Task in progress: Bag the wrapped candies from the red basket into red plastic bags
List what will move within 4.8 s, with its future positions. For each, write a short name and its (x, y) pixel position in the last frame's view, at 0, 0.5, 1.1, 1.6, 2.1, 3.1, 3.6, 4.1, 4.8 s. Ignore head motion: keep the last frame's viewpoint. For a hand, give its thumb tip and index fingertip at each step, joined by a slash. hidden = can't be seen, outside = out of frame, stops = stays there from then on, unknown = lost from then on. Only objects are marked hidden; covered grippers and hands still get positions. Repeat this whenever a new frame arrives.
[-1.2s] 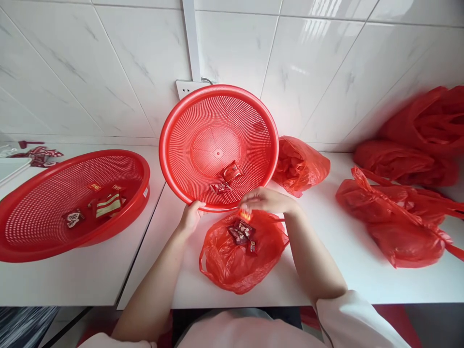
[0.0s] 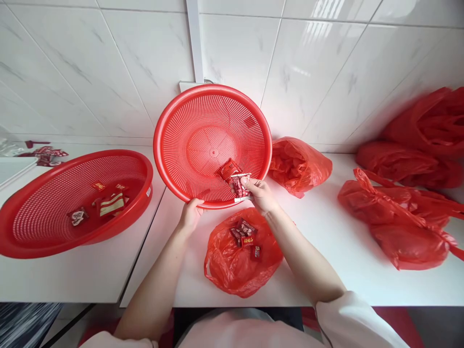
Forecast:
red plastic basket: (212, 147) (217, 149) (221, 150) (221, 151) (221, 152) (222, 151) (226, 153) (225, 151) (223, 148)
red and white snack packet: (240, 186) (246, 183) (258, 177) (254, 174) (250, 174) (254, 261) stops
red and gold snack packet: (228, 170) (228, 170) (228, 170) (228, 170) (228, 170) (228, 170) (228, 170) (236, 183) (244, 179)
left hand: (204, 200)/(207, 195) (206, 201)/(207, 198) (208, 201)/(208, 202) (208, 202)/(209, 201) (208, 202)/(210, 200) (209, 203)/(212, 200) (214, 204)/(217, 202) unknown
right hand: (242, 180)/(236, 185) (252, 168)/(242, 179) (262, 164)/(250, 172) (250, 173)/(248, 173) (251, 172)/(251, 179) (238, 204)/(234, 202) (230, 200)/(231, 184) (229, 196)/(244, 177) (241, 181)/(238, 176)

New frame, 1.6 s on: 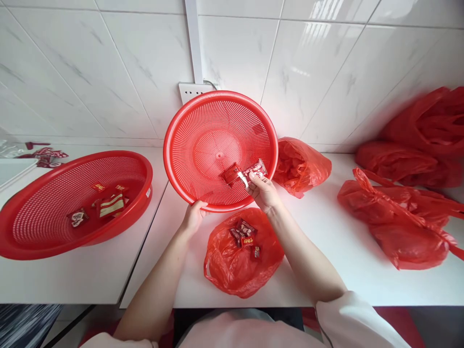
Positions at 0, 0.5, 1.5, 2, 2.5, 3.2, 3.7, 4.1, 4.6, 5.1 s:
red plastic basket: (220, 152) (221, 153) (222, 152) (225, 154) (224, 152) (222, 149) (209, 145) (212, 146) (213, 147) (216, 147)
red and white snack packet: (253, 174) (249, 174) (254, 261) stops
red and gold snack packet: (231, 174) (231, 174) (231, 174) (231, 174) (235, 184) (243, 180) (243, 185) (237, 190) stops
right hand: (250, 174)/(247, 173) (251, 172)/(251, 179) (238, 205)/(233, 203) (230, 200)/(230, 184) (229, 196)/(244, 178) (240, 182)/(238, 177) (238, 185)/(235, 180) (238, 182)/(230, 186) (235, 192)/(230, 190) (238, 183)/(230, 194)

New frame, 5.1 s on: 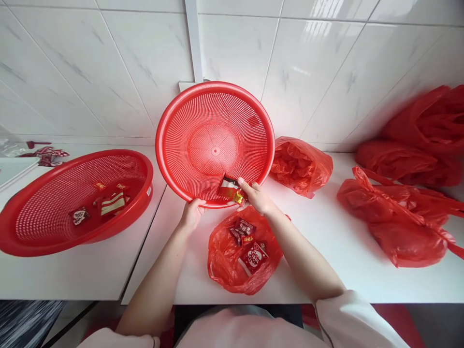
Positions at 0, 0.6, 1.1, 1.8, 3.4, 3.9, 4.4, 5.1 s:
red plastic basket: (215, 145) (215, 146) (215, 146) (216, 147) outside (65, 230) (57, 214) (57, 214)
red plastic basket: (77, 202) (77, 202) (77, 202) (77, 202) hidden hidden (208, 167) (208, 167)
red plastic bag: (244, 251) (244, 251) (244, 251) (244, 251) (244, 251) (244, 251) (244, 251) (249, 241)
red and gold snack packet: (233, 189) (233, 187) (228, 193) (236, 249) (236, 249) (236, 249) (236, 249) hidden
right hand: (237, 181)/(230, 192) (237, 182)/(232, 190) (236, 186)/(236, 193) (240, 212)/(236, 216) (197, 231)/(198, 211) (139, 231)/(146, 211) (180, 243)/(166, 228) (309, 181)/(307, 173)

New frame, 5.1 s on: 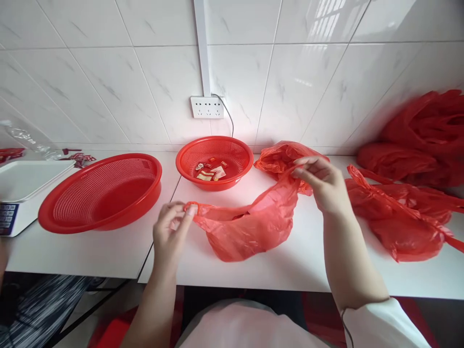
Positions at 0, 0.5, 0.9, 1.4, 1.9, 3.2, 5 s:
red plastic bag: (248, 225) (227, 211) (227, 211) (217, 215) (228, 212) (238, 201) outside
left hand: (193, 210)/(192, 211) (249, 174)/(255, 171) (233, 167)/(238, 176) (210, 173)/(227, 173) (230, 185)/(236, 190) (209, 196)/(208, 182) (207, 195)/(214, 200)
right hand: (296, 170)/(295, 164) (242, 179)/(227, 171) (243, 175)/(240, 169) (257, 183)/(257, 178) (235, 181)/(223, 174) (269, 182)/(262, 170) outside

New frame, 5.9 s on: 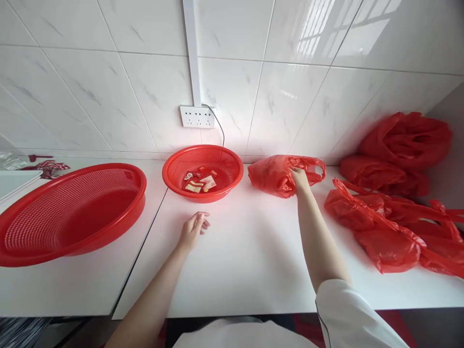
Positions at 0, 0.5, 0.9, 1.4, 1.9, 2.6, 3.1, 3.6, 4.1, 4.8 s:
red plastic bag: (286, 174) (277, 190) (289, 183) (243, 200) (224, 228) (198, 225) (202, 240) (196, 244) (199, 251) (214, 242)
small red and white candy: hidden hidden hidden hidden (251, 263) (247, 252) (261, 225) (259, 204) stops
left hand: (207, 218)/(211, 215) (259, 193)/(261, 179) unknown
right hand: (286, 171)/(286, 175) (272, 190)/(272, 195) (324, 170)/(315, 177) (255, 191)/(256, 181) (257, 204)/(259, 198) (251, 254)/(247, 256) (264, 229)/(258, 227) (237, 221)/(223, 217) (213, 248)/(209, 223) (241, 202)/(234, 204)

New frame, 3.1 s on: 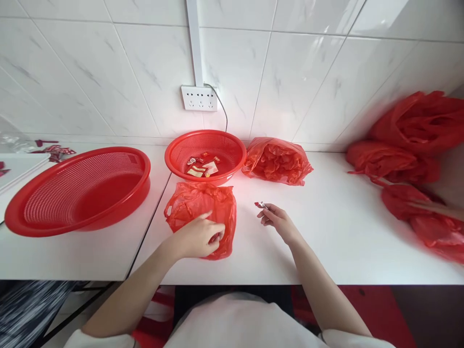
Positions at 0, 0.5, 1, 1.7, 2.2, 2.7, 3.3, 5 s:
red plastic bag: (203, 215) (198, 221) (201, 228) (215, 217) (228, 205) (220, 216) (224, 221) (227, 208)
small red and white candy: (261, 206) (259, 187) (259, 187) (259, 187) (259, 187) (259, 187) (259, 187) (256, 181)
left hand: (218, 237)/(218, 244) (217, 232)/(213, 230) (190, 232)/(186, 227) (197, 211)/(196, 214) (211, 221)/(217, 209) (212, 229)/(210, 228) (210, 238)/(222, 242) (200, 187)/(201, 186)
right hand: (263, 209)/(258, 208) (237, 200)/(224, 196) (214, 227)/(211, 204) (241, 181)/(235, 184) (285, 189)/(286, 177) (249, 213)/(247, 215) (241, 224)/(224, 204) (256, 189)/(257, 188)

